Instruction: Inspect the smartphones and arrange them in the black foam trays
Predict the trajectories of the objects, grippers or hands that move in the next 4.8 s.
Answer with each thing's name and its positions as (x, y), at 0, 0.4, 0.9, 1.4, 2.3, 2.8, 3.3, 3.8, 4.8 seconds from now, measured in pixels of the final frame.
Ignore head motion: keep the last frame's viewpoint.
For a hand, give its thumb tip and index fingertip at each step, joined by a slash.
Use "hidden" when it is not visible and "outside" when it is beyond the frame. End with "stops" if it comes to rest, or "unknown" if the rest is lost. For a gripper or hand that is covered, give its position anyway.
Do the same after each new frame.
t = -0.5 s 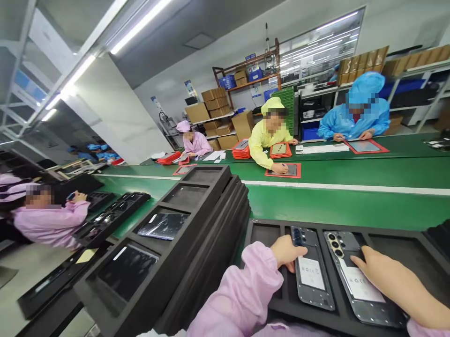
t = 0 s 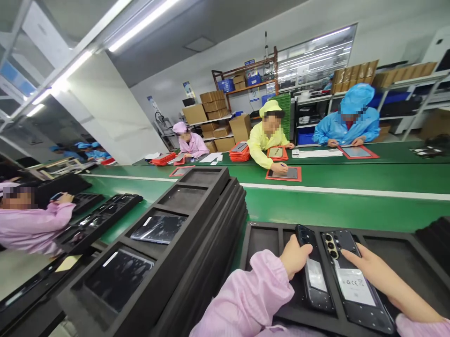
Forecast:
smartphone with gold camera rings: (352, 279) (319, 271) (314, 251) (316, 263) (306, 269) (305, 267) (304, 267) (301, 258) (315, 270)
smartphone with dark camera rings: hidden hidden (315, 258) (318, 272) (313, 269) (310, 266) (308, 265) (312, 244) (319, 283)
smartphone with blue camera rings: (314, 269) (295, 244) (319, 265) (321, 280) (319, 269) (315, 264) (313, 264) (318, 243) (321, 289)
smartphone with blue camera rings: hidden hidden (321, 279) (320, 296) (323, 273) (320, 273) (317, 273) (325, 248) (322, 309)
left hand: (309, 249)/(304, 243) (300, 236)/(304, 238) (317, 292)/(294, 230) (319, 310)/(306, 252) (292, 224)/(303, 234) (303, 221)/(307, 225) (304, 226)/(308, 225) (303, 221)/(304, 222) (305, 274)/(301, 266)
right hand: (344, 245)/(341, 247) (322, 243)/(319, 234) (312, 277)/(318, 241) (313, 284)/(321, 260) (307, 270)/(308, 245) (316, 257)/(307, 242) (320, 256)/(306, 242) (316, 281)/(304, 289) (327, 292)/(320, 263)

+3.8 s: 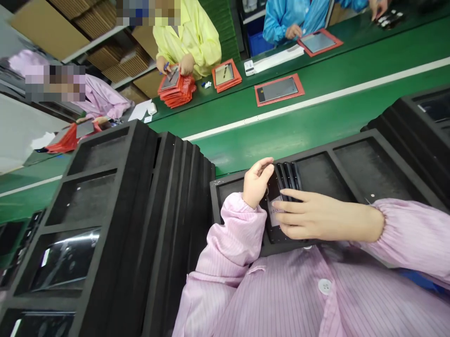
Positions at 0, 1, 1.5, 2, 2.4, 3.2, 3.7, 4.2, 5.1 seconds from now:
smartphone with gold camera rings: (275, 204) (293, 219) (297, 224) (298, 230) (298, 231) (275, 209) (271, 212) (268, 208) (274, 209)
smartphone with dark camera rings: (285, 185) (300, 235) (303, 241) (307, 249) (306, 246) (280, 208) (278, 210) (275, 207) (278, 205)
smartphone with blue camera rings: (292, 183) (303, 244) (306, 250) (310, 257) (309, 255) (285, 206) (284, 208) (282, 205) (283, 202)
smartphone with blue camera rings: (298, 182) (305, 251) (309, 259) (313, 265) (312, 262) (290, 204) (290, 207) (288, 204) (287, 198)
left hand: (271, 163)/(272, 161) (281, 221)/(276, 216) (282, 224)/(278, 220) (291, 234)/(281, 223) (288, 230)/(282, 222) (290, 204)/(292, 209) (259, 192)/(264, 165) (264, 180)/(262, 167) (271, 184)/(267, 166)
right hand: (293, 223)/(283, 237) (315, 263)/(302, 225) (320, 275)/(307, 236) (317, 278)/(308, 241) (314, 274)/(305, 239) (275, 169)/(273, 162) (276, 175)/(263, 166) (274, 175)/(264, 167) unknown

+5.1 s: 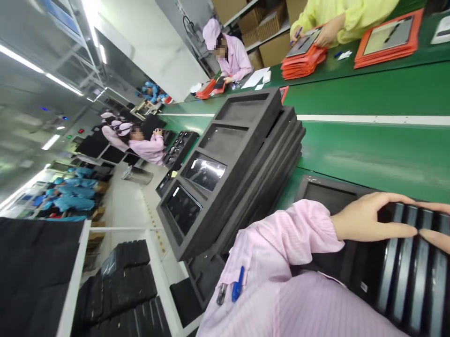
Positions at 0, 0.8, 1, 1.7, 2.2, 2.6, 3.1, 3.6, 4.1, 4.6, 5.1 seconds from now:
smartphone with gold camera rings: (390, 262) (397, 259) (400, 261) (396, 261) (412, 274) outside hidden hidden outside outside hidden
smartphone with dark camera rings: (406, 265) (406, 267) (411, 268) (405, 265) (444, 290) hidden hidden hidden hidden hidden outside
smartphone with blue camera rings: (422, 269) (424, 275) (430, 277) (421, 273) outside hidden hidden hidden hidden hidden hidden
smartphone with blue camera rings: (439, 271) (444, 284) (449, 287) (440, 283) outside hidden hidden hidden hidden hidden hidden
left hand: (412, 232)/(421, 206) (418, 232)/(416, 205) (418, 238)/(413, 203) (420, 249)/(401, 200) outside/(404, 297) outside outside outside outside outside outside

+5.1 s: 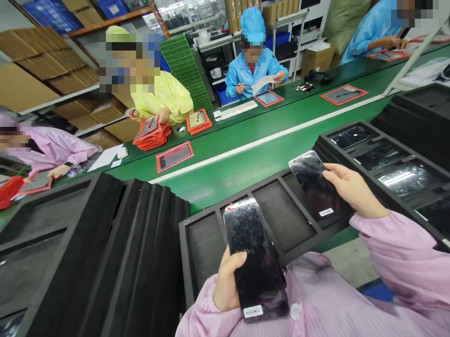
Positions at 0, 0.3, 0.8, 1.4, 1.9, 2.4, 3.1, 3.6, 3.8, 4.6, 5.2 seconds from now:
smartphone with gold camera rings: (318, 187) (313, 198) (308, 191) stops
smartphone with dark camera rings: (255, 260) (278, 259) (266, 267) (264, 244) (255, 242) (287, 209) (285, 213) (284, 216) stops
smartphone with blue camera rings: hidden (258, 197) (245, 203) (230, 207) (220, 210) (238, 251) (269, 256) (261, 251) (259, 248) (252, 231) (241, 228)
smartphone with blue camera rings: hidden hidden hidden hidden hidden hidden hidden hidden hidden (206, 261) (250, 268)
left hand: (249, 250)/(248, 237) (276, 254)/(270, 230) (261, 261)/(256, 234) (237, 227)/(246, 218) (231, 227)/(239, 221) (225, 234)/(234, 237) (267, 258)/(263, 233) (245, 229)/(249, 225) (241, 227)/(248, 221) (202, 257)/(198, 246) (253, 269)/(251, 242)
right hand: (318, 174)/(314, 171) (301, 184)/(298, 179) (287, 284)/(280, 282) (254, 212)/(266, 216) (252, 207)/(261, 206) (281, 188)/(284, 187) (271, 232)/(270, 238) (272, 243)/(265, 248) (258, 227)/(265, 227) (251, 216)/(258, 220) (232, 215)/(229, 215)

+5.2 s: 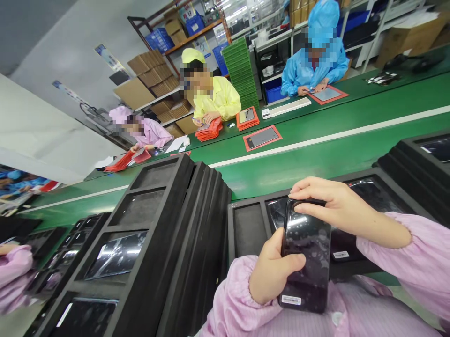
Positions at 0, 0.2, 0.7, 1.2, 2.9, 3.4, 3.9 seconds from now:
smartphone with gold camera rings: (376, 198) (376, 198) (376, 198) (376, 198) (376, 198) (372, 211) (369, 202)
smartphone with blue camera rings: (307, 256) (310, 260) (298, 245) (294, 237) (254, 227) (255, 231) (256, 235)
left hand: (309, 258)/(305, 235) (309, 257)/(307, 236) (287, 231)/(290, 232) (278, 225)/(283, 217) (262, 235)/(255, 225) (264, 244)/(252, 221) (244, 232)/(243, 218)
right hand: (294, 203)/(288, 204) (310, 214)/(305, 220) (324, 261)/(305, 265) (301, 230)/(303, 230) outside (362, 209)/(382, 212) (355, 209)/(357, 203)

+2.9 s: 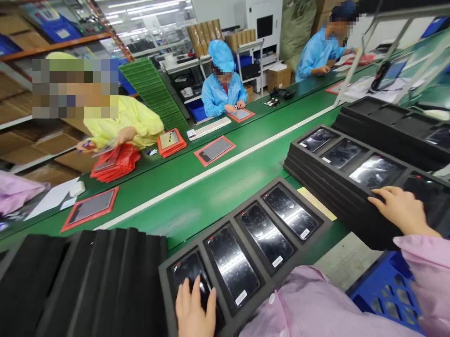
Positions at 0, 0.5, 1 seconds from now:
smartphone with gold camera rings: (291, 212) (284, 218) (279, 213)
smartphone with blue camera rings: (195, 286) (195, 292) (198, 297)
left hand: (206, 291)/(197, 279) (209, 304)/(190, 279) (178, 306)/(176, 283)
right hand: (367, 191)/(366, 192) (281, 213)/(292, 211) (276, 217)/(276, 210)

